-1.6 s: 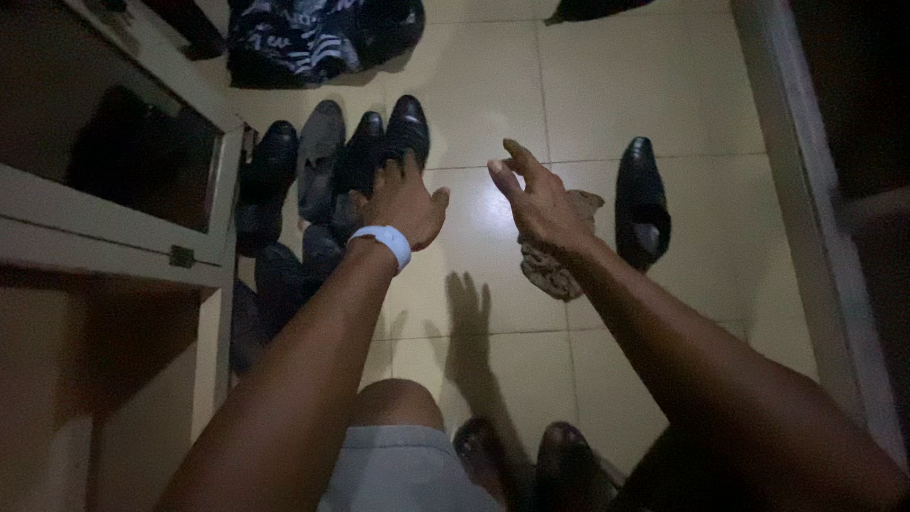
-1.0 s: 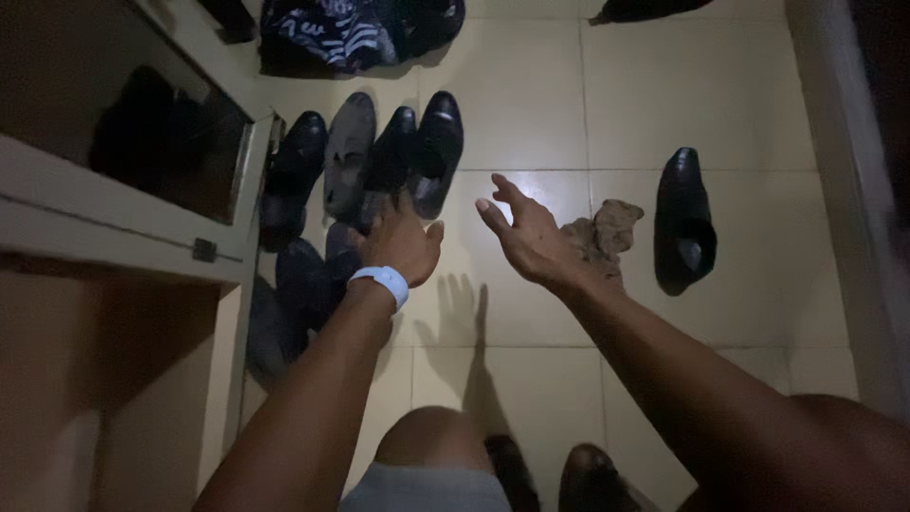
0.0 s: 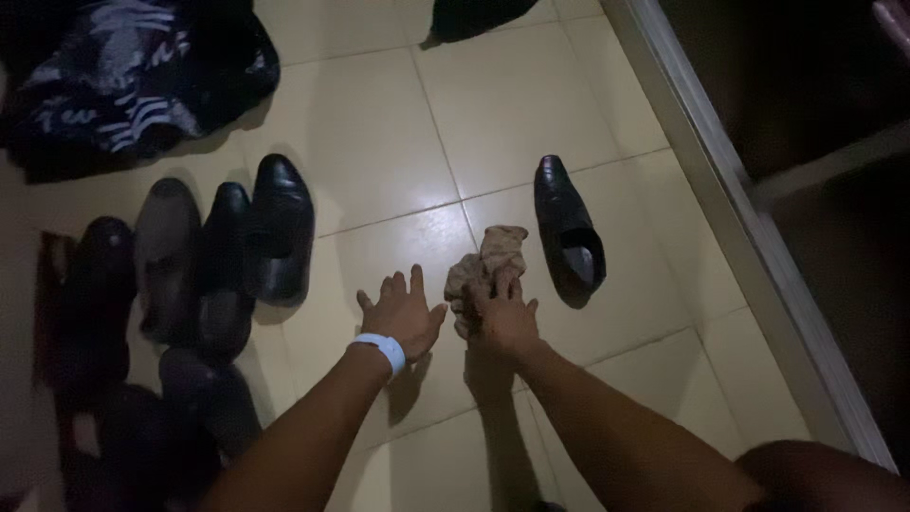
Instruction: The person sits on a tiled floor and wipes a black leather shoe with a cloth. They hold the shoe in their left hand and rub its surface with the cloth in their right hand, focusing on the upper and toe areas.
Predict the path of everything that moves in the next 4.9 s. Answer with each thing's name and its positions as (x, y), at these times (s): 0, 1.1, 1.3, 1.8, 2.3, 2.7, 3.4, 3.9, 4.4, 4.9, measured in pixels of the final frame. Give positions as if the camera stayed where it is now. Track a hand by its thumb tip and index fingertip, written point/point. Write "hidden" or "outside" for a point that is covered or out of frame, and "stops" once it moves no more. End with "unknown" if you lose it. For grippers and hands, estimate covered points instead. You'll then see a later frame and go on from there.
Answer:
black leather shoe: (569, 230) (569, 230) (569, 230) (579, 225) (579, 237) (581, 231) (568, 209) (496, 201) (489, 211) (459, 214)
crumpled brown cloth: (485, 270) (514, 258) (528, 260) (575, 269) (584, 283) (585, 271) (576, 247) (542, 292) (529, 314) (531, 359)
left hand: (441, 311)/(411, 270) (498, 264)/(462, 226) (502, 260)/(468, 221) (553, 256)/(519, 217) (586, 273)/(554, 238) (596, 278)/(565, 243) (556, 230)/(542, 242) (484, 215)/(491, 239) (487, 218)/(498, 232) (435, 221)/(446, 227)
right hand: (465, 337)/(472, 286) (513, 278)/(515, 238) (536, 273)/(536, 243) (599, 278)/(588, 254) (594, 317)/(592, 264) (594, 305)/(589, 275) (604, 302)/(579, 257) (565, 340)/(541, 307) (546, 352)/(518, 315) (546, 398)/(518, 374)

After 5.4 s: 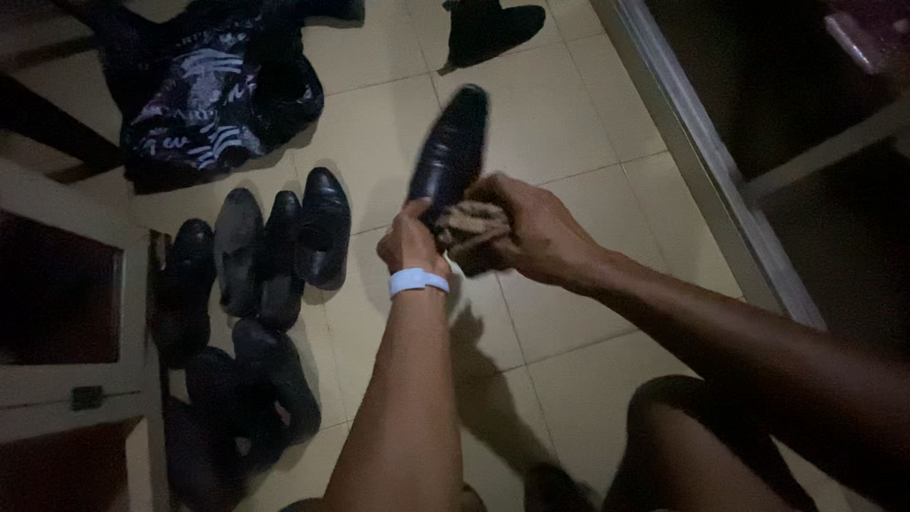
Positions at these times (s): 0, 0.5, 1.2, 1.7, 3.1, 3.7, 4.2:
black leather shoe: (444, 174) (482, 199) (431, 240) (450, 233) (430, 211) (426, 205) (438, 218)
crumpled brown cloth: (473, 232) (472, 206) (450, 215) (471, 199) (496, 151) (511, 127) (478, 166)
left hand: (424, 211)/(419, 218) (428, 205)/(440, 202) (421, 230)/(442, 252) (441, 229)/(463, 224) (429, 213)/(455, 197) (398, 197)/(424, 189) (411, 192)/(455, 172)
right hand: (479, 235)/(472, 202) (470, 222)/(458, 179) (457, 220)/(446, 179) (467, 206)/(459, 178) (469, 132)/(481, 100) (523, 74)/(516, 46) (451, 174)/(459, 131)

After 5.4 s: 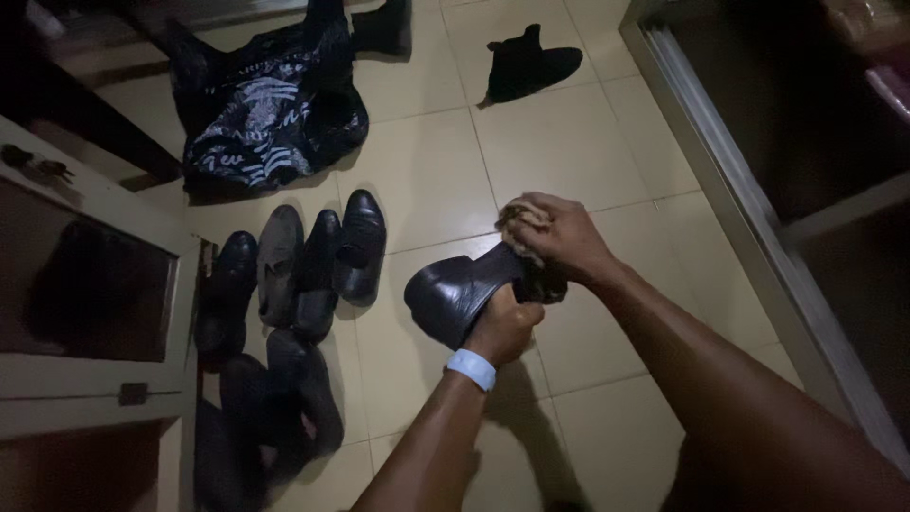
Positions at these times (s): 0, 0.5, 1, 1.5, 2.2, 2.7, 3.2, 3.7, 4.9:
black leather shoe: (481, 279) (485, 260) (486, 228) (484, 214) (487, 216) (481, 262) (472, 274) (474, 277) (487, 206)
crumpled brown cloth: (528, 230) (516, 225) (496, 214) (500, 242) (538, 210) (509, 209) (521, 228) (519, 245) (471, 229)
left hand: (531, 313)/(529, 297) (466, 233)/(507, 209) (440, 220)/(489, 209) (420, 221)/(482, 201) (423, 226)/(481, 199) (454, 219)/(516, 200) (528, 307)/(515, 312) (517, 324)/(496, 331) (391, 218)/(468, 200)
right hand: (504, 230)/(498, 218) (499, 222)/(503, 189) (492, 239)/(484, 198) (497, 234)/(538, 184) (551, 180)/(534, 187) (503, 201)/(490, 177) (506, 227)/(491, 211) (505, 251)/(487, 236) (462, 256)/(459, 209)

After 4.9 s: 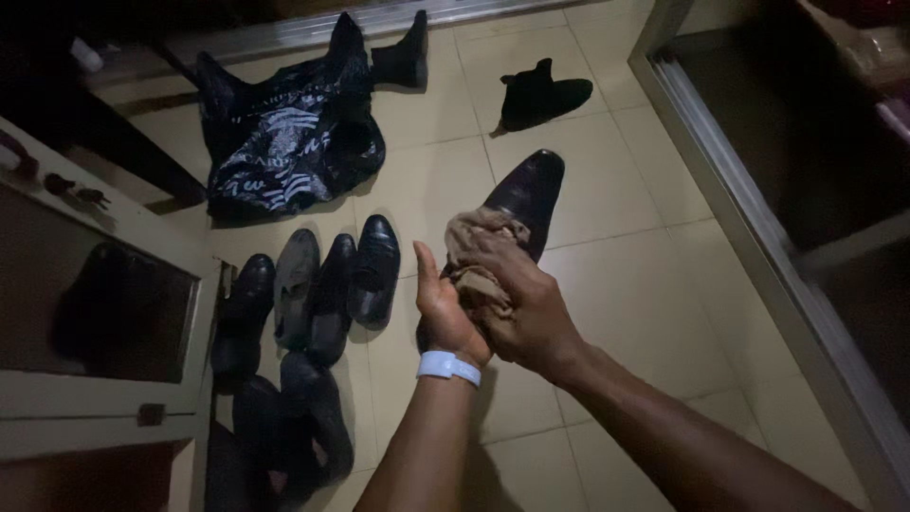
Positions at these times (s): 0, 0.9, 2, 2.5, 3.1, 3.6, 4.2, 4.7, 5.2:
black leather shoe: (500, 235) (495, 228) (497, 275) (498, 294) (471, 308) (492, 278) (491, 266) (498, 269) (499, 267)
crumpled brown cloth: (485, 256) (490, 260) (479, 270) (454, 310) (499, 265) (494, 244) stops
left hand: (410, 245)/(482, 228) (402, 244)/(484, 233) (437, 265)/(494, 241) (545, 330)/(529, 300) (533, 331)/(529, 324) (432, 262)/(490, 235) (418, 271)/(484, 245) (423, 269)/(495, 240) (420, 276)/(494, 246)
right hand: (475, 282)/(474, 237) (499, 265)/(495, 228) (479, 271)/(462, 244) (454, 313)/(436, 294) (499, 259)/(489, 244) (495, 249)/(486, 217) (490, 248)/(487, 216) (489, 252)/(481, 217) (497, 264)/(486, 225)

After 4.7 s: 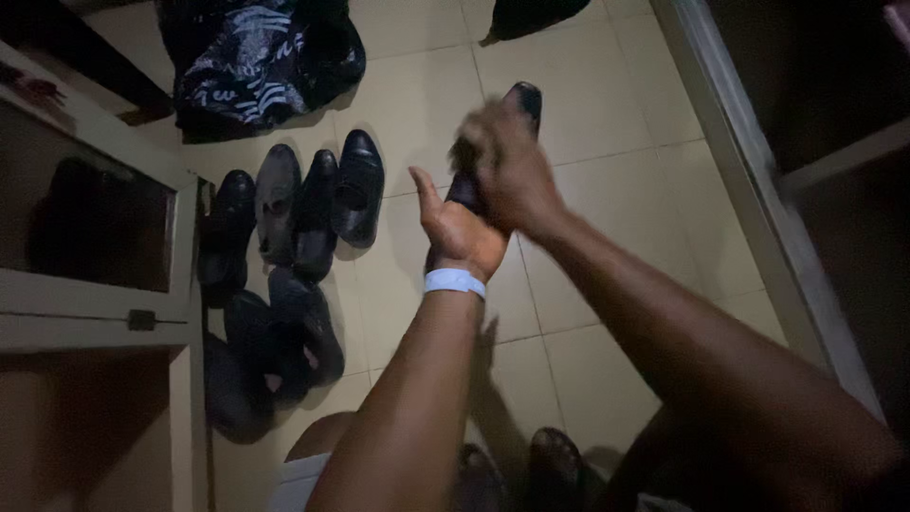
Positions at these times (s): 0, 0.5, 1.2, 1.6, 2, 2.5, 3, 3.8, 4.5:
black leather shoe: (488, 171) (489, 168) (464, 147) (471, 157) (497, 185) (485, 217) (478, 229) (490, 220) (470, 223)
crumpled brown cloth: (483, 139) (486, 142) (499, 208) (507, 193) (530, 142) (509, 155) (504, 173) (458, 207) (475, 191)
left hand: (407, 166)/(486, 140) (404, 173)/(484, 147) (380, 171)/(458, 148) (388, 178)/(460, 152) (424, 175)/(502, 151) (510, 223)/(513, 224) (516, 266)/(501, 271) (538, 256)/(530, 239) (535, 257)/(538, 236)
right hand: (479, 152)/(472, 111) (487, 165)/(477, 120) (514, 190)/(509, 172) (524, 172)/(536, 158) (545, 126)/(555, 112) (506, 152)/(501, 141) (510, 168)/(487, 161) (468, 217)/(440, 196) (491, 203)/(457, 181)

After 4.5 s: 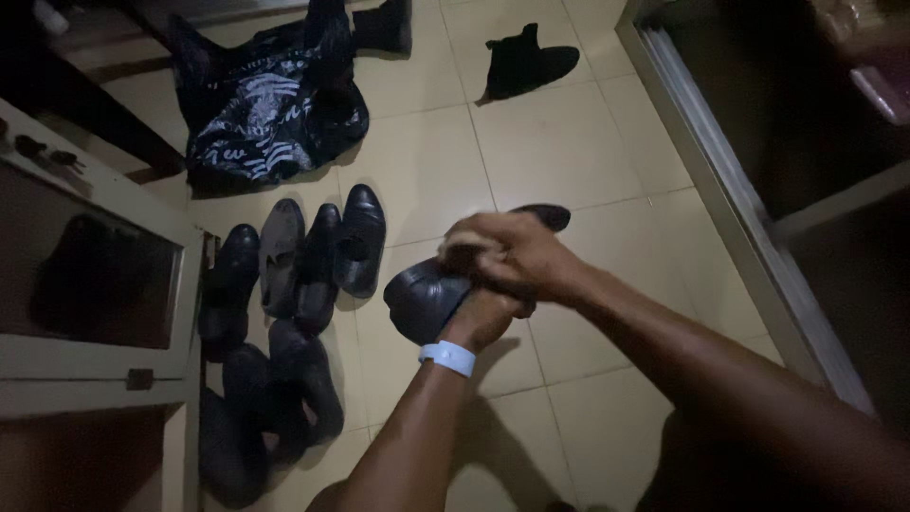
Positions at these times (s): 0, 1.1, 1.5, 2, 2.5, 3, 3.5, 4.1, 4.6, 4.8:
black leather shoe: (466, 276) (459, 199) (462, 184) (486, 203) (508, 251) (494, 283) (501, 280) (507, 278) (477, 264) (487, 234)
crumpled brown cloth: (469, 249) (484, 219) (509, 289) (501, 234) (481, 251) (486, 272) (442, 295) (439, 316) (505, 225) (474, 224)
left hand: (530, 307)/(532, 287) (383, 233)/(419, 208) (388, 221)/(438, 186) (418, 219)/(491, 197) (436, 237)/(493, 224) (536, 341)/(533, 329) (535, 305)/(530, 286) (537, 320)/(523, 272) (468, 238)/(517, 235) (413, 223)/(483, 231)
right hand: (485, 261)/(452, 240) (505, 217)/(509, 181) (510, 291)/(494, 290) (499, 257)/(494, 217) (495, 273)/(465, 240) (507, 277)/(470, 257) (470, 300)/(437, 279) (447, 323)/(409, 306) (516, 240)/(495, 206) (494, 248)/(471, 196)

